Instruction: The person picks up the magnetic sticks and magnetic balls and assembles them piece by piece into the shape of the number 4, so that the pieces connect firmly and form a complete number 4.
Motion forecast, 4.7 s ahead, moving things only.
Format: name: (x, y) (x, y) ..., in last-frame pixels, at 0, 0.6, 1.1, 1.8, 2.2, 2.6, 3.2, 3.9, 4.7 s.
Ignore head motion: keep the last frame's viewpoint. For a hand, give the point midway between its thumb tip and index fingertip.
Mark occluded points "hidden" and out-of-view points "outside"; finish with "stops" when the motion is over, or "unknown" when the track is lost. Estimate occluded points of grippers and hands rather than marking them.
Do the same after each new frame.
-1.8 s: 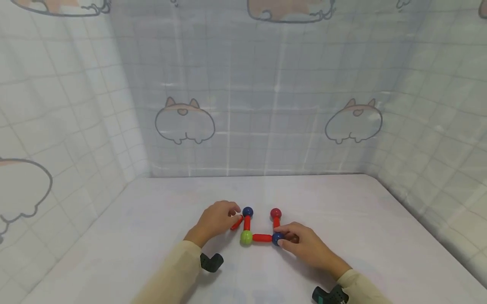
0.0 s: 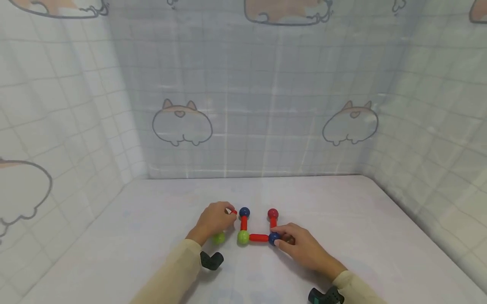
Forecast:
red magnetic stick: (231, 213) (233, 217) (240, 225) (253, 230) (256, 234) (262, 241) (267, 248) (270, 252) (272, 252)
left hand: (227, 216) (229, 212) (236, 218) (248, 227) (252, 232) (257, 239) (263, 248) (266, 254) (268, 256)

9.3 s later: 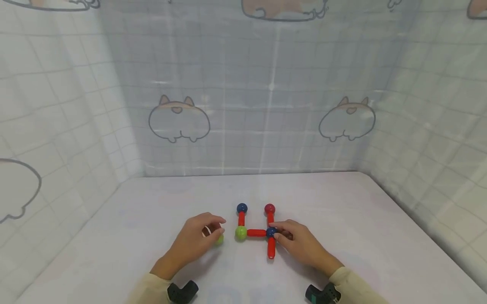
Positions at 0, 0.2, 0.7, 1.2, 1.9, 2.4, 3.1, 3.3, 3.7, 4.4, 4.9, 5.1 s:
green magnetic ball: (218, 240) (218, 240) (217, 238) (217, 238) (227, 237) (237, 242) (259, 260) (260, 261) (268, 265) (273, 265) stops
left hand: (217, 230) (214, 232) (214, 239) (214, 239) (224, 238) (233, 244) (254, 263) (256, 264) (263, 269) (270, 270) (274, 270) (274, 269)

